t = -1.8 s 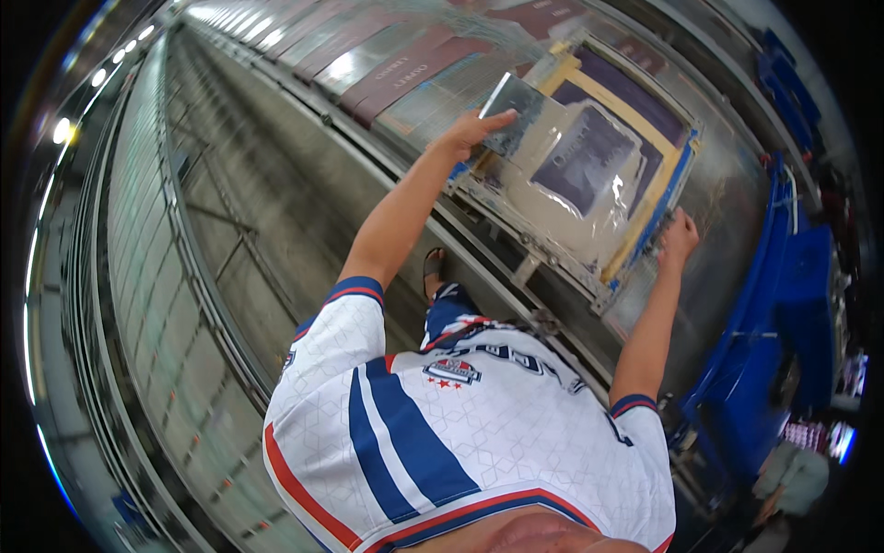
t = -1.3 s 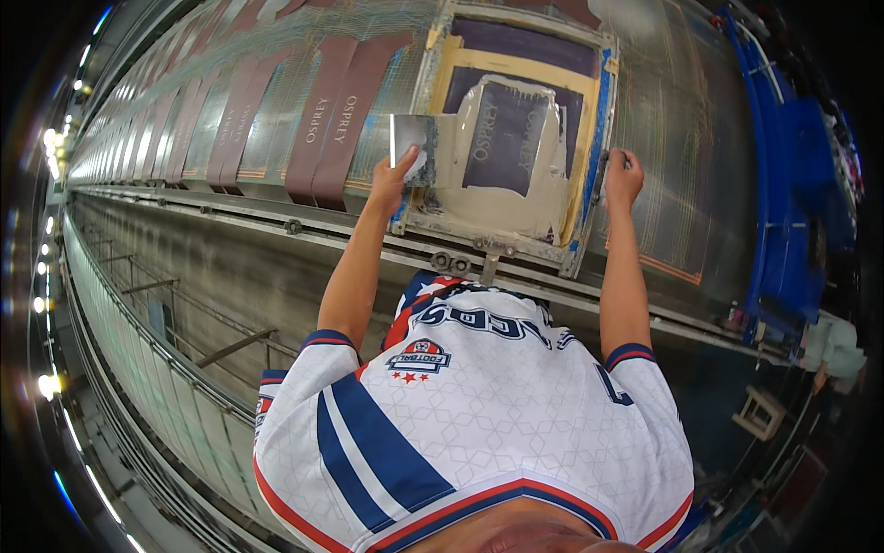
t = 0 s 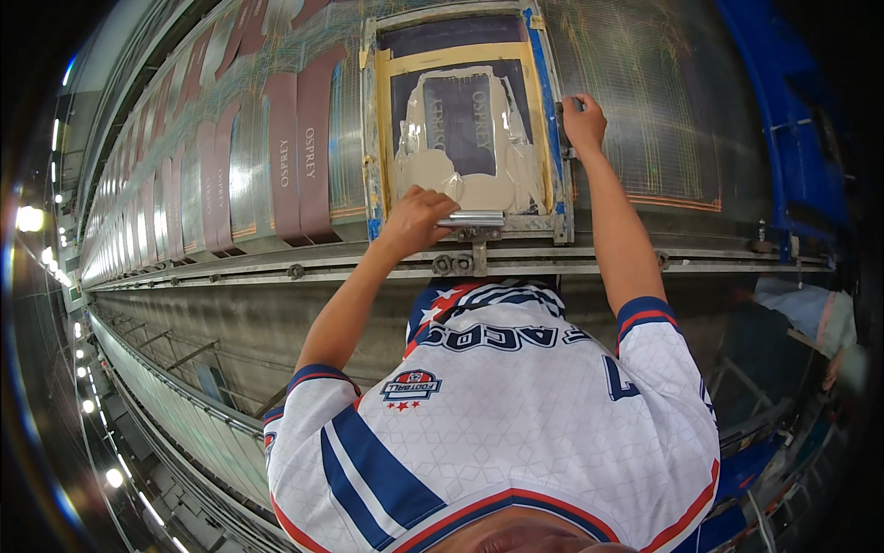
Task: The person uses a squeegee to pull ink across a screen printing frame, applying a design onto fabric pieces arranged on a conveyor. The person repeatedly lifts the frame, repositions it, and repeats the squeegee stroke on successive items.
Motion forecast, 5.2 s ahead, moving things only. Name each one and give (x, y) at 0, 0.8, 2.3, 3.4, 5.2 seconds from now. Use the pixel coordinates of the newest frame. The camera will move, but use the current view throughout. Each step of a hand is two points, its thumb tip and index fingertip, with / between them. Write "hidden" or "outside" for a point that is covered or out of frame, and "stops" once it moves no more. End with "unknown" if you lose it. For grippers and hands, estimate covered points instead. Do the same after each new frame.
metal-handled squeegee: (467, 218) (450, 99) (447, 195) (453, 200) (435, 151)
left hand: (448, 230)/(456, 210) (442, 113)/(437, 98) (441, 207)/(436, 192) (443, 210)/(439, 195) (432, 168)/(436, 149)
right hand: (565, 98)/(570, 97) (590, 141)/(600, 130) (597, 223)/(600, 230) (602, 229)/(596, 223) unknown

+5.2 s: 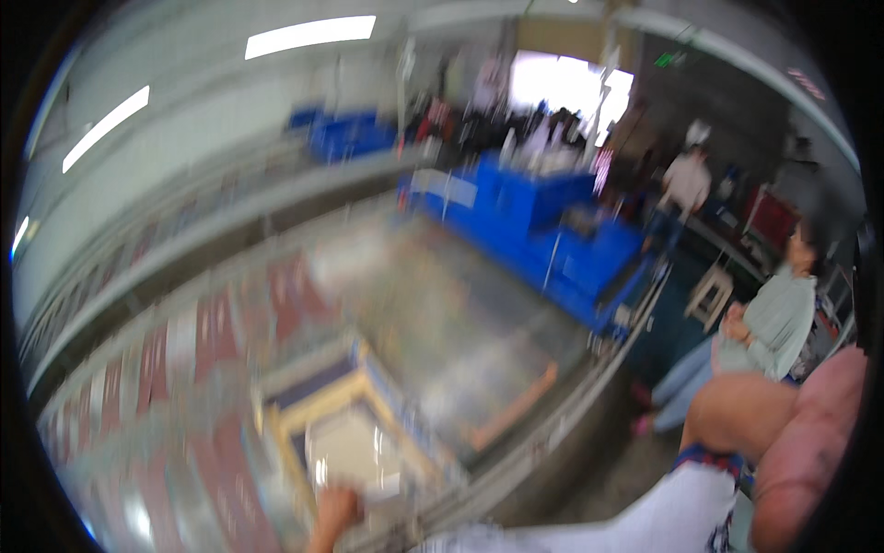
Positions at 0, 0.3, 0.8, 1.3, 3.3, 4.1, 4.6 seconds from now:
metal-handled squeegee: (366, 503) (402, 530) (393, 525) (399, 523) (407, 522) (355, 448) (404, 516)
left hand: (370, 516)/(366, 502) (387, 551)/(386, 538) (397, 534)/(384, 527) (399, 534)/(388, 527) (401, 532)/(394, 523) (355, 458)/(349, 454) (398, 527)/(392, 521)
right hand: (808, 442)/(827, 416) (814, 423)/(828, 397) (816, 407)/(822, 382) (502, 445)/(502, 428) (421, 520)/(413, 513) (372, 452)/(369, 446) (422, 514)/(412, 507)

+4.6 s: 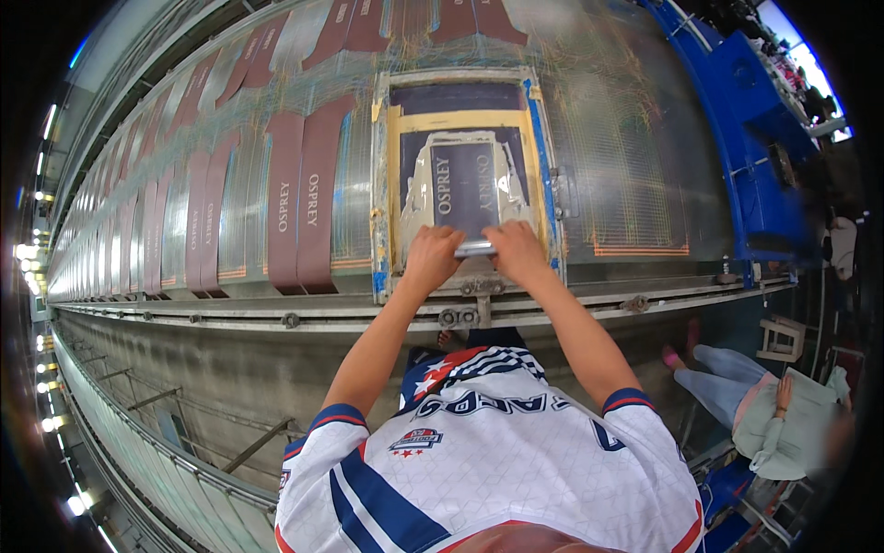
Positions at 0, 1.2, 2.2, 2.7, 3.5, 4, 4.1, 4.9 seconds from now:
metal screen printing frame with purple mesh: (464, 180) (464, 180) (464, 180) (463, 184) (395, 175) (336, 185) (336, 188) (331, 193)
metal-handled squeegee: (474, 247) (441, 149) (445, 248) (435, 247) (365, 246) (309, 256) (312, 257) (322, 258)
left hand: (460, 257)/(459, 248) (439, 159)/(432, 151) (440, 261)/(431, 248) (430, 258)/(427, 244) (357, 263)/(349, 251) (307, 266)/(305, 252) (308, 266)/(306, 253) (314, 266)/(313, 254)
right hand: (492, 256)/(488, 242) (467, 161)/(464, 154) (538, 162)/(544, 158) (527, 165)/(525, 169) (458, 155)/(460, 157) (406, 169)/(411, 169) (408, 171)/(412, 172) (418, 177)/(428, 171)

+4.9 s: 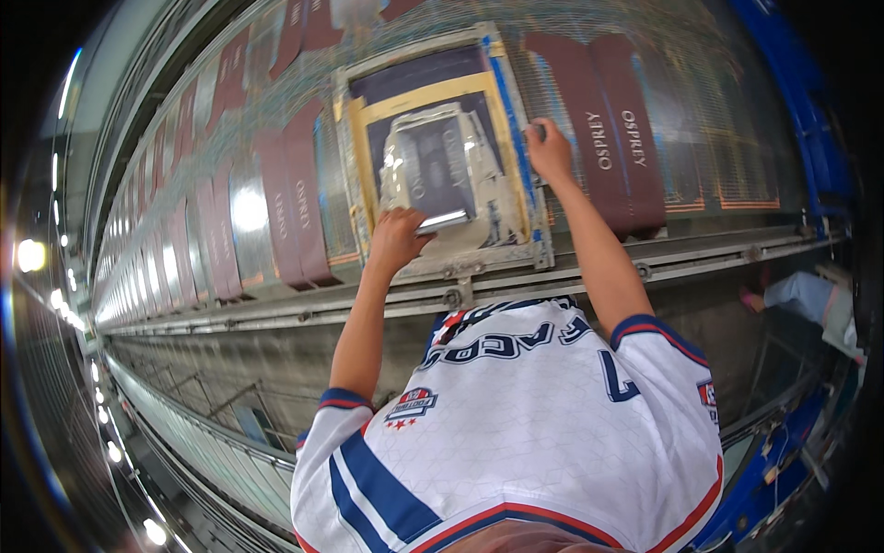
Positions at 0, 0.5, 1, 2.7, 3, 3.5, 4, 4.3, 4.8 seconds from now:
metal-handled squeegee: (437, 224) (438, 261) (441, 166) (433, 106) (437, 123) (459, 226) (438, 113) (434, 116) (454, 217)
left hand: (429, 235)/(426, 222) (425, 270)/(425, 257) (433, 177)/(423, 165) (424, 118)/(417, 112) (430, 138)/(425, 129) (443, 233)/(442, 222) (424, 127)/(421, 118) (426, 130)/(422, 122) (440, 228)/(437, 215)
right hand: (530, 128)/(536, 122) (583, 244)/(588, 231) (584, 249)/(589, 237) (451, 115)/(451, 105) (457, 133)/(456, 124) (478, 230)/(474, 218) (456, 124)/(457, 113) (453, 126)/(453, 117) (474, 184)/(482, 157)

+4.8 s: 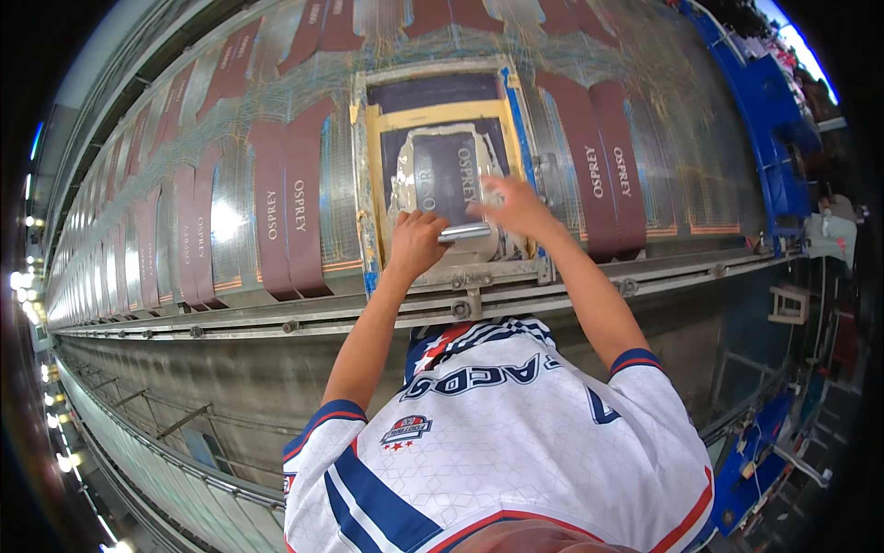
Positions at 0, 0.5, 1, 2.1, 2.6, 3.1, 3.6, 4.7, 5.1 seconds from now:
metal screen printing frame with purple mesh: (449, 170) (442, 176) (298, 189) (308, 196) stops
metal-handled squeegee: (459, 232) (458, 237) (298, 256) (314, 283) (305, 164) (308, 217) (315, 264) (296, 276) (300, 279)
left hand: (443, 243)/(443, 230) (439, 247)/(439, 238) (303, 264)/(300, 254) (306, 290)/(299, 280) (301, 178)/(293, 167) (298, 226)/(296, 219) (306, 276)/(305, 256) (296, 284)/(297, 278) (301, 284)/(302, 281)
right hand: (484, 202)/(492, 178) (543, 138)/(548, 145) (400, 160)/(405, 160) (439, 278)/(442, 264) (442, 284)/(446, 273) (442, 281)/(446, 273) (437, 283)/(451, 269) (514, 331)/(538, 321) (545, 333)/(575, 329)

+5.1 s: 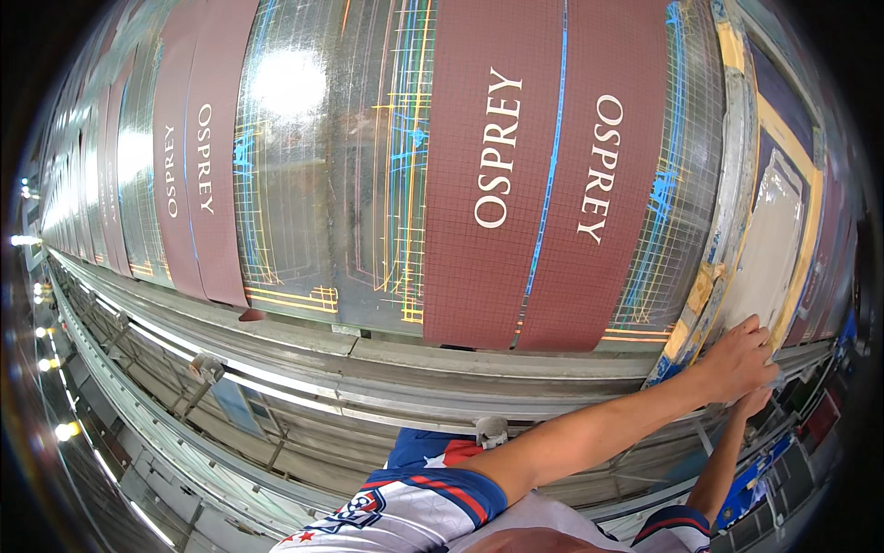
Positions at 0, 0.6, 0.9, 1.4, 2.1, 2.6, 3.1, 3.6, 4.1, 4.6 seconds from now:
metal-handled squeegee: (768, 376) (766, 379) (749, 364) (729, 330) (784, 163) (742, 328) (786, 165) (740, 330) (786, 186) (751, 299)
left hand: (760, 378)/(759, 372) (751, 377)/(760, 368) (723, 365)/(743, 347) (715, 337)/(727, 328) (782, 173)/(784, 162) (730, 330)/(741, 327) (781, 173)/(783, 160) (729, 327)/(742, 323) (776, 196)/(782, 186) (742, 295)/(754, 291)
right hand: (758, 378)/(767, 377) (765, 378)/(766, 373) (752, 364)/(756, 358) (778, 357)/(787, 341) (785, 186)/(785, 173) (745, 329)/(751, 318) (787, 189)/(785, 173) (746, 327)/(752, 317) (786, 208)/(787, 195) (754, 304)/(760, 290)

